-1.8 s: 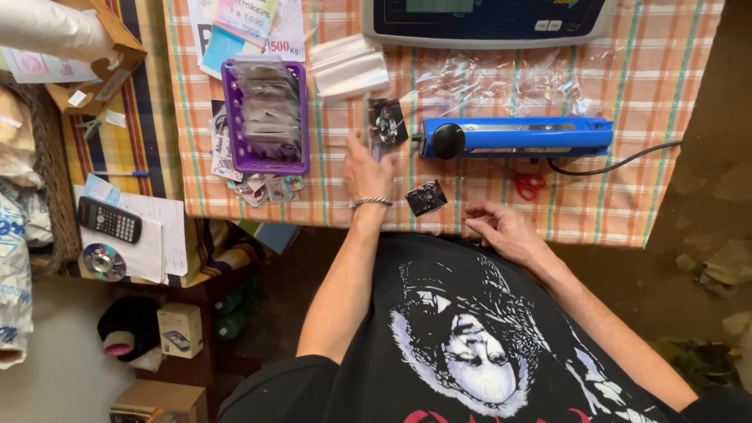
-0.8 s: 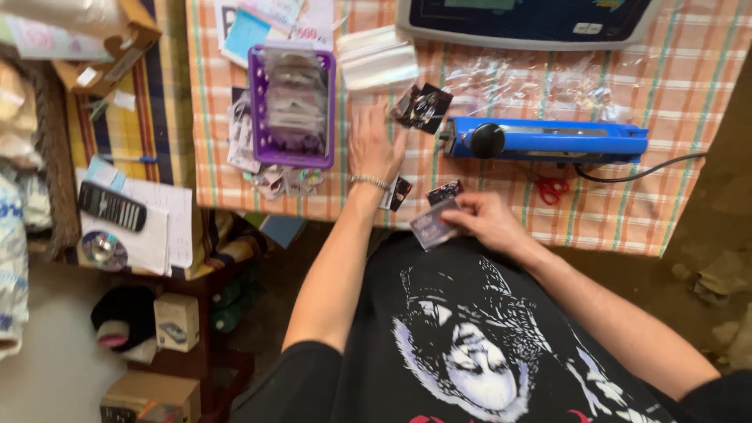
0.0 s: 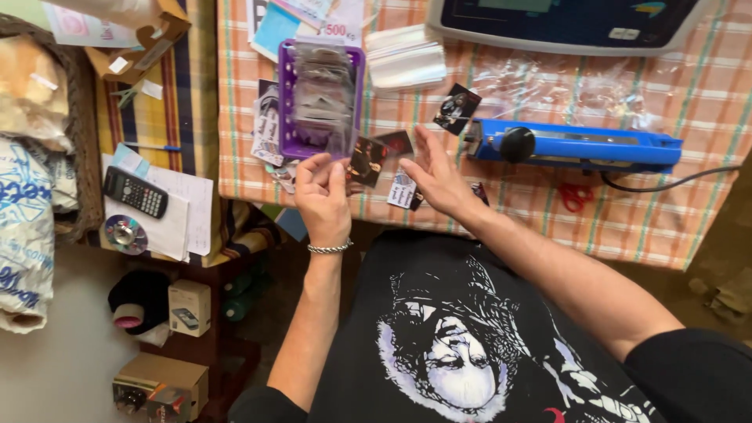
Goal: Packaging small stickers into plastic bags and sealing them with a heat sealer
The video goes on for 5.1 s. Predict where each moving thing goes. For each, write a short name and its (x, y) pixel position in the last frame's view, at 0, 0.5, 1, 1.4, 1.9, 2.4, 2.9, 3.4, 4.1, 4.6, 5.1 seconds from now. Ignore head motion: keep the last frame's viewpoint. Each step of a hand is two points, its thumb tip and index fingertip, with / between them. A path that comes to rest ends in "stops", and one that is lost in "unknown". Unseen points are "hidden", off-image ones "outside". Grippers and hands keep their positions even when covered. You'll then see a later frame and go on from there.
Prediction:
small black and orange photo sticker: (365, 161) (423, 168) (420, 178) (430, 183) (433, 191) (434, 197) (436, 195) (437, 136) (436, 137) (439, 133) (441, 142)
small black and orange photo sticker: (417, 197) (417, 197) (417, 197) (417, 197) (417, 197) (417, 197) (417, 197) (417, 197) (427, 170) (429, 180) (429, 180)
larger black portrait sticker: (457, 108) (457, 108) (457, 108) (457, 108) (457, 108) (457, 108) (457, 108) (457, 108) (457, 108) (457, 108) (464, 91)
small clear plastic bag: (342, 147) (396, 159) (406, 174) (410, 175) (417, 185) (431, 195) (436, 195) (517, 221) (521, 229) (521, 225) (528, 241)
left hand: (339, 165)/(328, 156) (373, 165)/(380, 168) (395, 174)/(395, 178) (390, 169)/(388, 179) (393, 180)/(395, 171) (424, 201)/(421, 169) (426, 197)/(424, 167) (412, 143)/(424, 124) (421, 168)/(420, 163) (452, 143)/(438, 128) (462, 98)/(456, 92)
right hand: (403, 163)/(417, 128) (424, 173)/(427, 167) (433, 184)/(432, 180) (441, 189)/(441, 188) (447, 197)/(447, 195) (449, 211)/(450, 198) (455, 207)/(454, 196) (523, 227)/(520, 230) (523, 236)/(525, 235) (519, 234)/(520, 234) (531, 248)/(533, 247)

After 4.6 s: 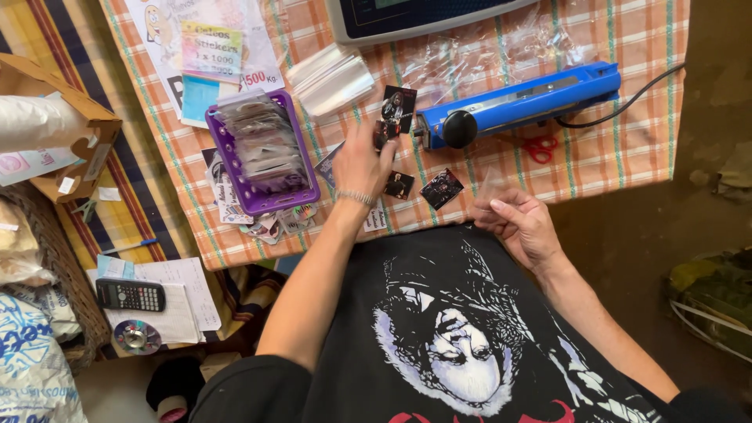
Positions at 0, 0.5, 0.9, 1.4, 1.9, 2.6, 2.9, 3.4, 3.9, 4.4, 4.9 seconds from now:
larger black portrait sticker: (398, 107) (387, 90) (434, 217) (461, 204) (483, 228) (516, 213) (516, 223) (508, 220) (519, 227) (498, 206) (506, 222)
small clear plastic bag: (493, 194) (505, 206) (472, 207) (491, 199) (504, 225) (530, 237) (528, 232) (520, 228) (520, 228) (498, 203) (512, 222)
left hand: (399, 140)/(380, 132) (392, 95)/(384, 91) (432, 206)/(421, 215) (457, 195)/(449, 191) (479, 220)/(479, 212) (519, 223)/(501, 212) (522, 228)/(506, 202) (497, 213)/(501, 200) (517, 228)/(505, 213) (481, 212)/(471, 211) (504, 232)/(490, 213)
right hand: (495, 203)/(496, 202) (510, 212)/(512, 211) (488, 205)/(491, 204) (489, 209)/(490, 207) (516, 222)/(506, 212) (526, 240)/(524, 219) (534, 229)/(531, 211) (528, 215)/(521, 200) (511, 197)/(507, 189) (535, 209)/(531, 198) (531, 241)/(531, 224)

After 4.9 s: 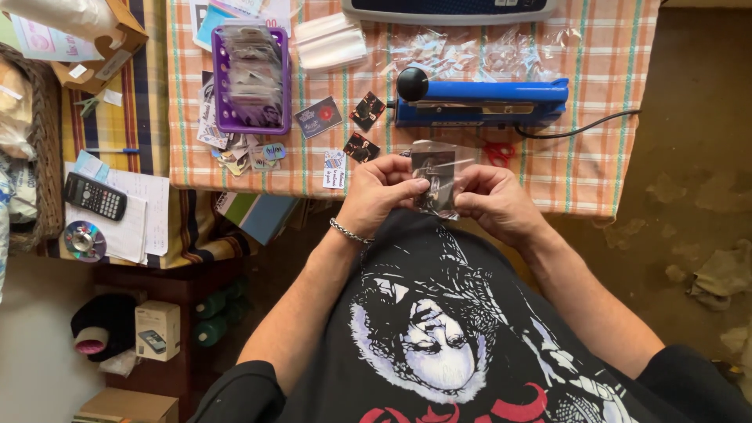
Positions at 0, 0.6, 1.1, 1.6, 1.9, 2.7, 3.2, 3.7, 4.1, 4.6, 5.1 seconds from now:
larger black portrait sticker: (434, 180) (435, 190) (429, 189) (428, 185) (426, 191) (418, 179) (414, 173) (367, 157) (407, 133) (458, 121) (456, 122)
small clear plastic bag: (438, 180) (435, 196) (431, 194) (429, 196) (427, 197) (419, 186) (418, 181) (374, 160) (411, 126) (460, 118) (459, 119)
left hand: (426, 182)/(421, 168) (425, 196)/(424, 163) (416, 189)/(406, 162) (413, 188)/(404, 166) (413, 188)/(401, 163) (409, 184)/(406, 182) (406, 181)/(400, 183) (359, 167)/(357, 177) (403, 145)/(404, 153) (453, 129)/(455, 143) (456, 128)/(461, 138)
right hand: (451, 202)/(456, 189) (452, 184)/(447, 173) (447, 189)/(451, 181) (450, 189)/(449, 183) (453, 193)/(453, 183) (435, 180)/(437, 175) (442, 171)/(441, 165) (410, 75)/(403, 54) (406, 95)/(398, 74) (406, 95)/(408, 79) (400, 100)/(400, 88)

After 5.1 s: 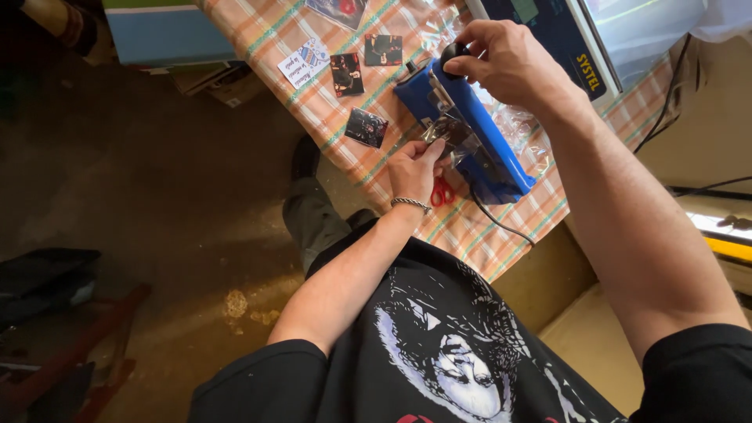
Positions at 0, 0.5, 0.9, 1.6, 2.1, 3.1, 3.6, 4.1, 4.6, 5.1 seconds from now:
larger black portrait sticker: (448, 134) (445, 135) (436, 132) (438, 143) (439, 160) (373, 170) (366, 166) (401, 157) (439, 177) (450, 135)
small clear plastic bag: (452, 134) (450, 136) (440, 134) (442, 144) (444, 160) (377, 169) (370, 166) (402, 154) (440, 174) (451, 131)
left hand: (443, 140)/(439, 150) (441, 142)/(437, 153) (438, 140)/(431, 148) (432, 134)/(428, 142) (424, 160)/(423, 164) (358, 174)/(362, 178) (351, 171)/(354, 173) (405, 172)/(394, 172) (435, 183)/(427, 191) (444, 141)/(442, 156)
right hand: (447, 62)/(453, 54) (443, 65)/(450, 58) (436, 71)/(445, 57) (435, 74)/(444, 59) (438, 76)/(443, 59) (464, 98)/(461, 87) (490, 103)/(489, 98) (536, 103)/(538, 95) (457, 165)/(455, 159) (467, 74)/(461, 48)

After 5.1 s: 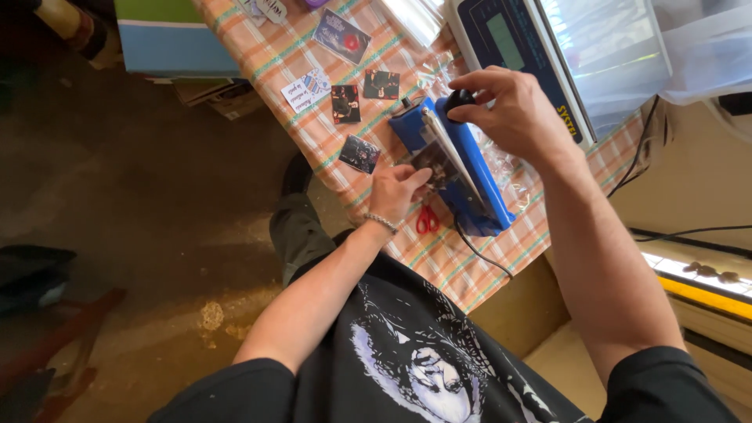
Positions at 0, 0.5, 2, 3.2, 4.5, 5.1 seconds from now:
larger black portrait sticker: (436, 166) (441, 169) (441, 176) (340, 194) outside (374, 143)
small clear plastic bag: (437, 162) (442, 167) (443, 176) (341, 194) outside (374, 143)
left hand: (430, 171)/(428, 184) (440, 171)/(435, 183) (429, 168)/(432, 171) (327, 198)/(329, 200) outside (353, 143)/(388, 119)
right hand: (453, 114)/(449, 90) (442, 111)/(437, 89) (436, 111)/(432, 97) (448, 136)/(453, 145) (557, 230)/(548, 228) (370, 150)/(384, 117)

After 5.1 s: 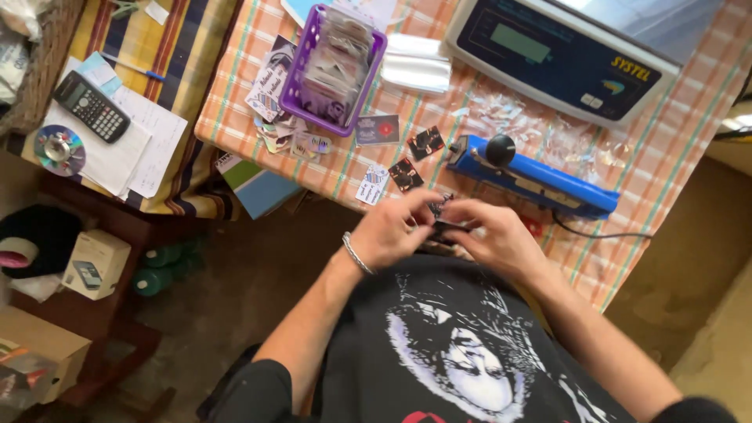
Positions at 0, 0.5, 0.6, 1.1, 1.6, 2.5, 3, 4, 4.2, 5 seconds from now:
larger black portrait sticker: (444, 226) (413, 190) (407, 182) (408, 103) (399, 100) stops
small clear plastic bag: (444, 226) (413, 190) (407, 182) (408, 103) (399, 100) stops
clear plastic scraps: (541, 132) (541, 132) (541, 132) (541, 132) (541, 132) (541, 132) (549, 134) (521, 137) (517, 135) (512, 132)
left hand: (428, 230)/(445, 202) (410, 181)/(416, 146) (404, 175)/(421, 155) (401, 104)/(421, 88) (388, 179)/(393, 174) (455, 119)/(474, 105) (474, 90)/(477, 93) (416, 208)/(413, 209) (426, 220)/(424, 222) (375, 185)/(376, 192)
right hand: (444, 235)/(441, 206) (431, 197)/(433, 194) (421, 188)/(424, 183) (426, 235)/(434, 226) (445, 226)/(454, 220) (551, 249)/(538, 258) (594, 144)/(609, 133) (527, 123)/(526, 121) (523, 128)/(528, 122) (524, 127)/(523, 120)

